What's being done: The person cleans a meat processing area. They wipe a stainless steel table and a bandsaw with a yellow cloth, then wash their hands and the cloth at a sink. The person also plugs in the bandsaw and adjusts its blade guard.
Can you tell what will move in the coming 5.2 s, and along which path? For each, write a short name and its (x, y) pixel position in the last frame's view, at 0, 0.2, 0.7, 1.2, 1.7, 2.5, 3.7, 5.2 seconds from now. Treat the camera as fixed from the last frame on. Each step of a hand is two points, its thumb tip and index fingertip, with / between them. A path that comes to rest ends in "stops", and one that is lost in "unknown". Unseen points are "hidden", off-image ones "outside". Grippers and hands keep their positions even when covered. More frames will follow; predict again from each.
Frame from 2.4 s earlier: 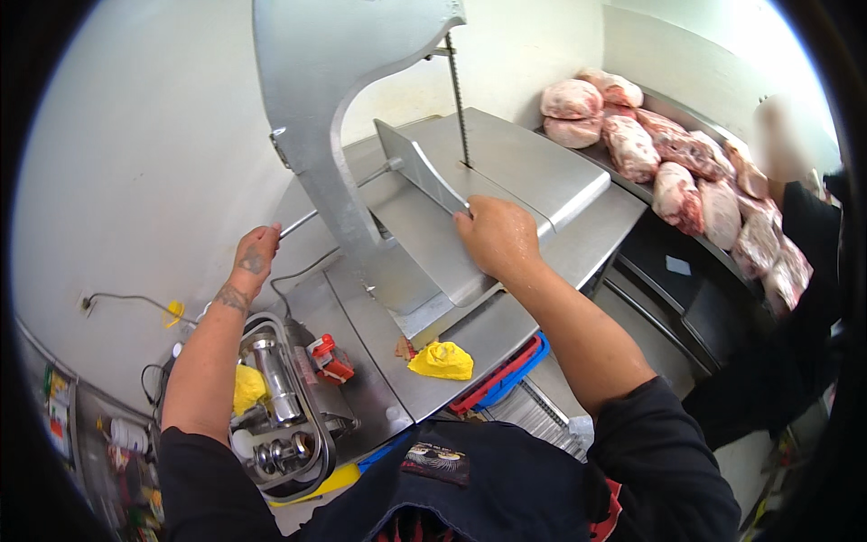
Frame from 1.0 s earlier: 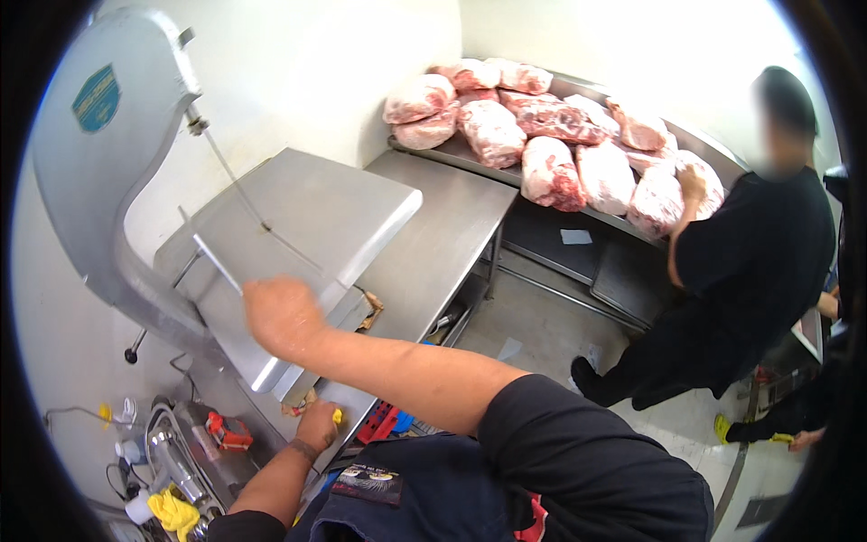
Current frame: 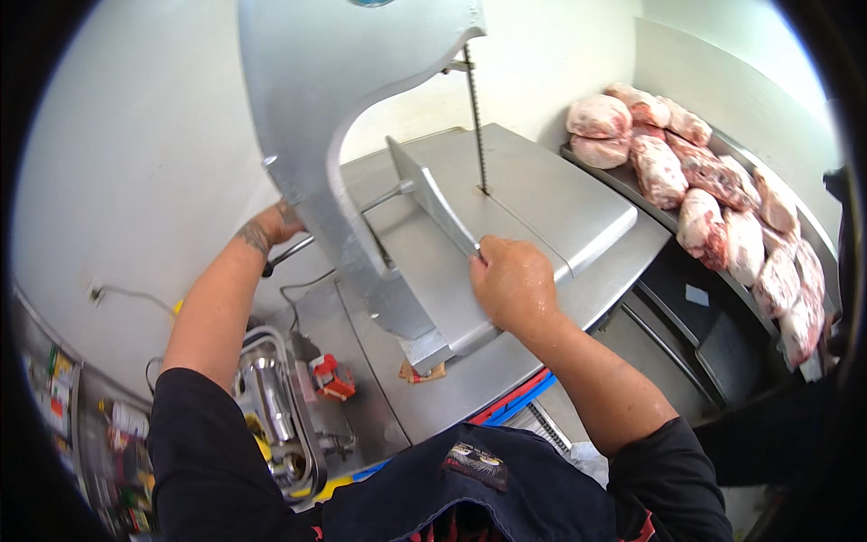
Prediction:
yellow cleaning cloth: (340, 288) (312, 259) (275, 234) (288, 275) (303, 271) (297, 291) stops
metal bandsaw guide plate with rod: (433, 203) (432, 204) (433, 202) (445, 198) (463, 187) (439, 194) (424, 194) (470, 178)
left hand: (319, 210)/(321, 198) (334, 211)/(336, 201) (293, 211)/(298, 208) (283, 246)/(290, 243) (301, 241)/(307, 240) (269, 232)/(269, 230) (255, 244)/(257, 241) (265, 242)/(264, 237)
right hand: (478, 258)/(491, 265) (480, 262)/(494, 271) (483, 260)/(493, 268) (490, 253)/(499, 258) (512, 245)/(522, 251) (504, 246)/(512, 251) stops

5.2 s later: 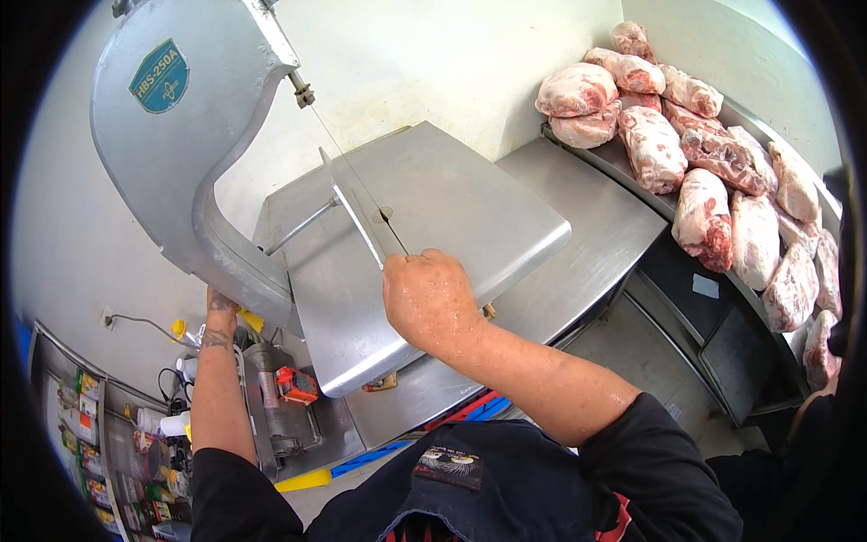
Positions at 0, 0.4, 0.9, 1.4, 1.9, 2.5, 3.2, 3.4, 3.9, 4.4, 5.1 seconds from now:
yellow cleaning cloth: (251, 320) (251, 321) (251, 320) (251, 321) (252, 321) (251, 319) (252, 320) (253, 320) (248, 312) (251, 303) (242, 288)
metal bandsaw guide plate with rod: (354, 211) (354, 211) (354, 212) (354, 211) (355, 210) (354, 211) (356, 211) (356, 211) (358, 210) (366, 208) (372, 203)
left hand: (226, 270)/(228, 263) (224, 270)/(229, 264) (226, 268)/(230, 261) (227, 268)/(230, 262) (230, 272)/(233, 264) (227, 269)/(234, 265) (229, 269)/(233, 262) (229, 266)/(234, 259) (242, 273)/(248, 268) (249, 278)/(262, 270) (247, 255)/(254, 259)
right hand: (395, 282)/(404, 287) (393, 280)/(403, 285) (394, 281)/(404, 286) (394, 281)/(404, 286) (394, 280)/(404, 285) (394, 279)/(405, 286) (394, 281)/(404, 286) (395, 280)/(405, 283) (406, 276)/(417, 280) (422, 274)/(437, 280) (427, 272)/(446, 278)

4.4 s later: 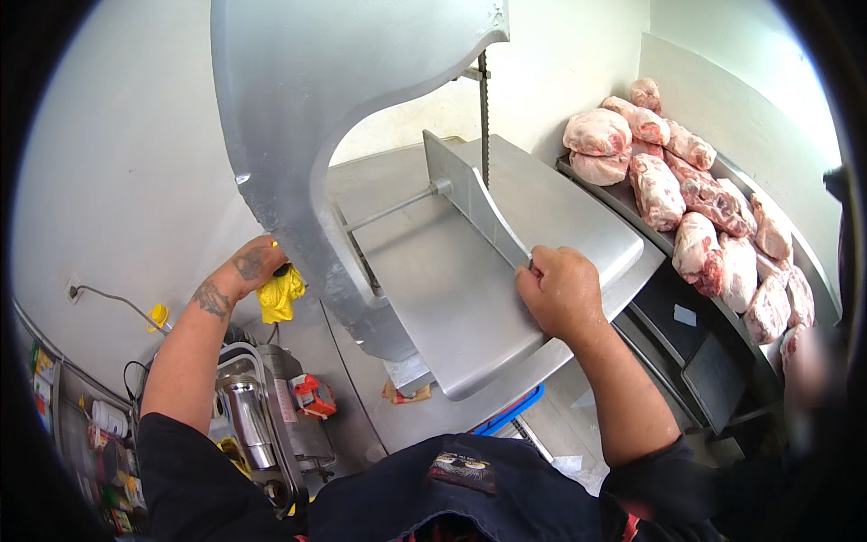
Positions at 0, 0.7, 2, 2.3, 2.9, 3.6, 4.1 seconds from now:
yellow cleaning cloth: (279, 293) (274, 273) (308, 266) (307, 267) (313, 272) (298, 247) (324, 254)
left hand: (283, 262)/(297, 256) (290, 234)/(293, 240) (345, 199)/(349, 199) (345, 216)/(350, 216) (343, 225)/(349, 225) (332, 206)/(336, 206) (345, 198)/(345, 200)

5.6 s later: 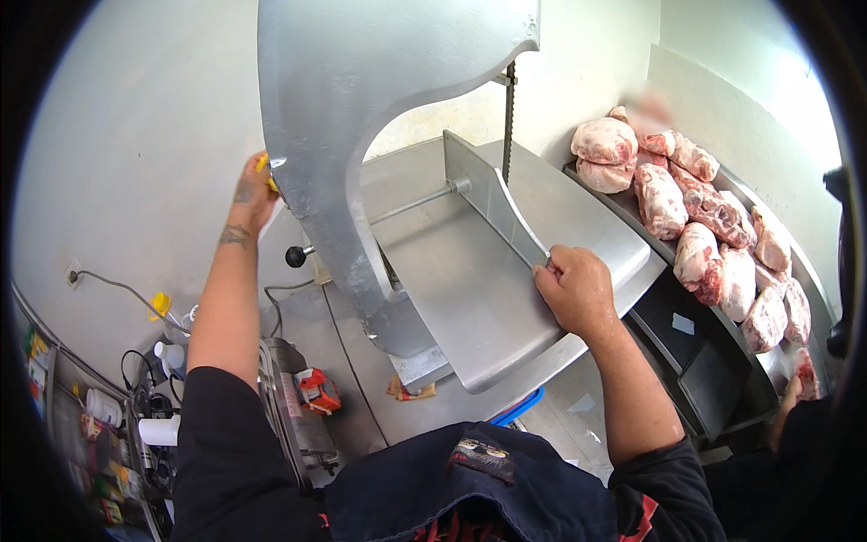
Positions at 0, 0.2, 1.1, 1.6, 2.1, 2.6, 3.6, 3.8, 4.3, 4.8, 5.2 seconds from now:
yellow cleaning cloth: (266, 171) (264, 184) (259, 249) (353, 356) (331, 322) (326, 311) (407, 441) (393, 424) (398, 406) (429, 419) (435, 416)
left hand: (280, 161)/(287, 158) (321, 189)/(324, 180) (260, 211)/(261, 201) (335, 351)/(315, 337) (346, 308)/(343, 301) (338, 309)/(335, 311) (409, 430)/(409, 429) (393, 413)/(390, 407) (448, 445)/(434, 417) (420, 415)/(421, 404) (420, 348)/(422, 336)
right hand: (542, 271)/(558, 278) (541, 271)/(556, 278) (540, 271)/(552, 267) (590, 262)/(599, 255) (592, 262)/(594, 253) (588, 260)/(594, 255) (590, 333)/(601, 303) (592, 458)/(592, 443) (665, 496)/(669, 491) (630, 454)/(630, 449) (589, 360)/(587, 356)

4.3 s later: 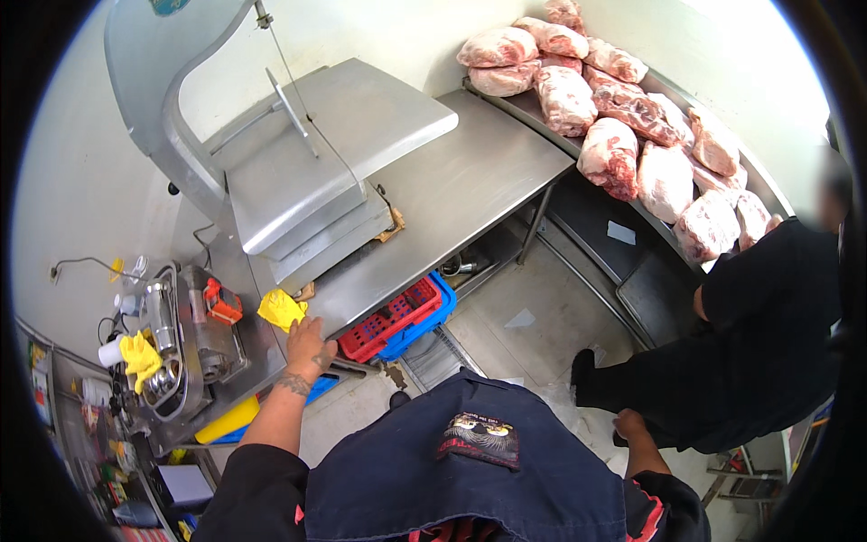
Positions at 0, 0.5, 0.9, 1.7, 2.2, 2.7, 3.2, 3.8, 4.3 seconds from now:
left hand: (331, 346)/(318, 320) (268, 301)/(279, 296) (240, 232)/(254, 228) (220, 267)/(234, 268) (225, 261)/(238, 267) (227, 270)/(241, 273) (225, 267)/(237, 270) (234, 253)/(247, 256) (230, 241)/(240, 239)
right hand: (610, 423)/(616, 418) (557, 370)/(558, 364) (481, 261)/(481, 257) unknown

